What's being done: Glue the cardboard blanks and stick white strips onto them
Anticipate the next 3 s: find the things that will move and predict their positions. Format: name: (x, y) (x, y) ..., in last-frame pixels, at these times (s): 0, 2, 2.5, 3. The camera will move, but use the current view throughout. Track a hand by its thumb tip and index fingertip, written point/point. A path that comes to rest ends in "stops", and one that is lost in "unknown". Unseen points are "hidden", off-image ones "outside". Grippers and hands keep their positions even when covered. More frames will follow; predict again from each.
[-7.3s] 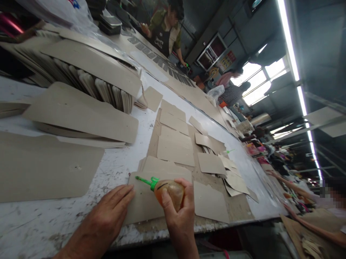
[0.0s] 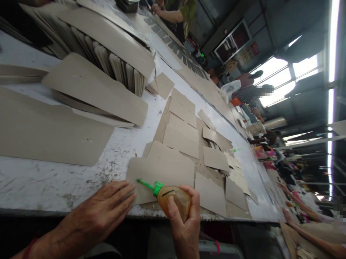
glue bottle with green nozzle: (173, 201) (208, 215) (207, 220) (169, 192)
right hand: (173, 196)/(180, 190) (210, 209)/(213, 207) (210, 215)/(213, 210) (171, 188)/(177, 181)

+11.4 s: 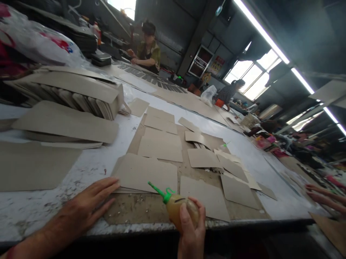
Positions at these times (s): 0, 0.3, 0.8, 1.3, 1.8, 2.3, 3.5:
glue bottle with green nozzle: (181, 212) (159, 185) (151, 180) (148, 179) (147, 181) (188, 199) (151, 183)
right hand: (186, 203)/(190, 200) (158, 179)/(167, 177) (149, 175)/(159, 173) (147, 173)/(155, 173) (147, 176)/(156, 175) (188, 191)/(196, 193) (151, 178)/(161, 177)

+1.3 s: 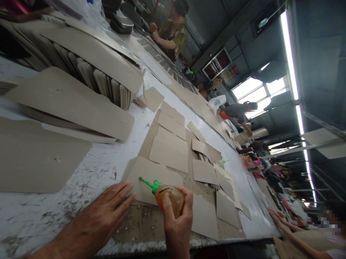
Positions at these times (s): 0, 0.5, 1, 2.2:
glue bottle with green nozzle: (169, 199) (167, 203) (201, 226) (173, 207)
left hand: (125, 206)/(135, 198) (124, 207)/(135, 198) (117, 203)/(131, 200) (114, 213)/(132, 210)
right hand: (170, 194)/(175, 191) (171, 198)/(175, 194) (205, 220)/(207, 219) (176, 202)/(181, 198)

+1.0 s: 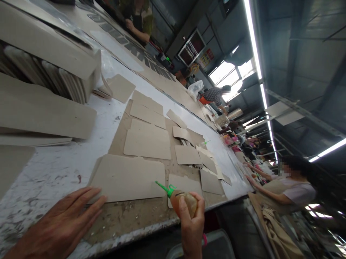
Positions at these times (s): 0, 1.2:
glue bottle with green nozzle: (183, 203) (149, 194)
left hand: (89, 207)/(106, 199) (82, 219)/(106, 210)
right hand: (184, 197)/(189, 195) (151, 189)/(158, 184)

